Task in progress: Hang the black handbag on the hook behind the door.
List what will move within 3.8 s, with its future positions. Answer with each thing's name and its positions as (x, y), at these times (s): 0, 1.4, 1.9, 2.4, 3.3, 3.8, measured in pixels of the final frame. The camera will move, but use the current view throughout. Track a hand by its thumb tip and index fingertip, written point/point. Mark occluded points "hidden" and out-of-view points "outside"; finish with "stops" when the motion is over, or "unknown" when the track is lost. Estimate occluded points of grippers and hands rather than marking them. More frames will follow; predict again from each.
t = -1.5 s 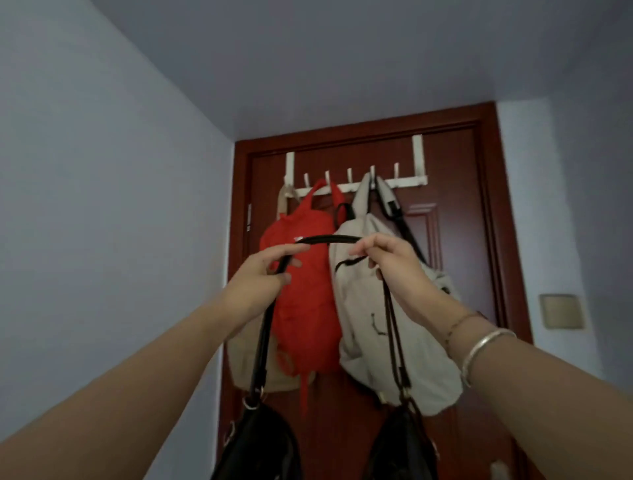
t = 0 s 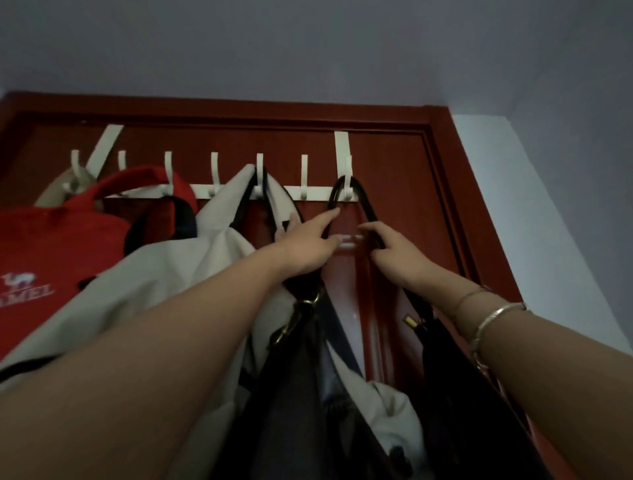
black handbag: (465, 416) (428, 383) stops
off-white backpack with black trim: (168, 297) (178, 379) (170, 360) (164, 346) (178, 386) (178, 386)
red CAMEL backpack: (49, 267) (49, 267) (49, 267) (49, 267) outside outside
left hand: (341, 233)/(339, 206) (98, 263)/(122, 276) unknown
right hand: (374, 253)/(356, 224) (234, 241)/(264, 254) unknown

